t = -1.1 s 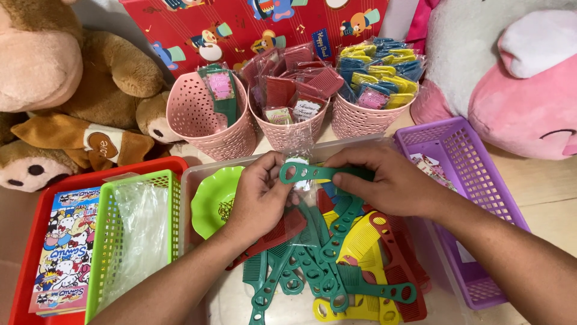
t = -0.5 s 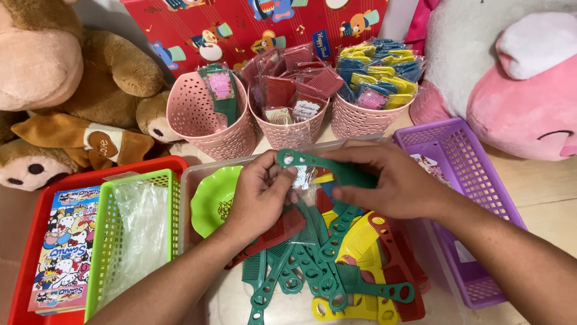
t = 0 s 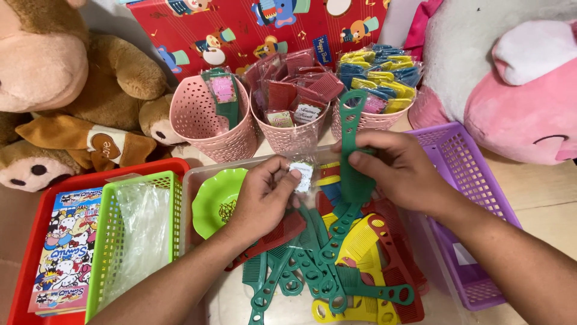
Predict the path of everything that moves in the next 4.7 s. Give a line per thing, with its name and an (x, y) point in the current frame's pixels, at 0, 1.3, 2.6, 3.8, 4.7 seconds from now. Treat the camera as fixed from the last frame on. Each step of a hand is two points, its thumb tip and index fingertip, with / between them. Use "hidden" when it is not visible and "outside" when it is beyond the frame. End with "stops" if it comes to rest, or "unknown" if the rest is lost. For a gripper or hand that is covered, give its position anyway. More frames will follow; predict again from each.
green plastic comb: (352, 149) (363, 139) (357, 141) (345, 156) (318, 175)
clear plastic sleeve with white label: (301, 181) (308, 197) stops
left hand: (297, 175)/(300, 178) (309, 179)/(311, 191) (312, 184)/(316, 193) stops
right hand: (350, 153)/(340, 157) (363, 140)/(364, 145) (350, 149)/(358, 153) (363, 132)/(378, 105) (345, 153)/(339, 122)

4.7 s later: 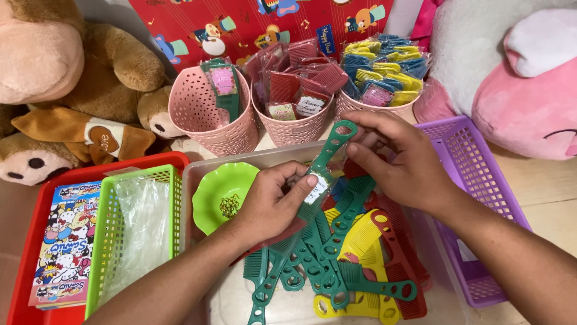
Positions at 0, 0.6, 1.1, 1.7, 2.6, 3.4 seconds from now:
green plastic comb: (321, 170) (319, 168) (320, 169) (320, 183) (319, 182) (332, 171)
clear plastic sleeve with white label: (313, 192) (314, 189) (315, 190) (320, 186) (321, 181) (331, 172)
left hand: (316, 178)/(319, 186) (314, 177)/(319, 179) (316, 176)/(320, 180) (318, 176)/(321, 175) (313, 173)/(319, 173) (318, 193)/(319, 182)
right hand: (349, 148)/(343, 116) (339, 161)/(351, 140) (334, 168)/(331, 169) (343, 158)/(343, 157) (336, 162)/(331, 163) (335, 164)/(338, 162)

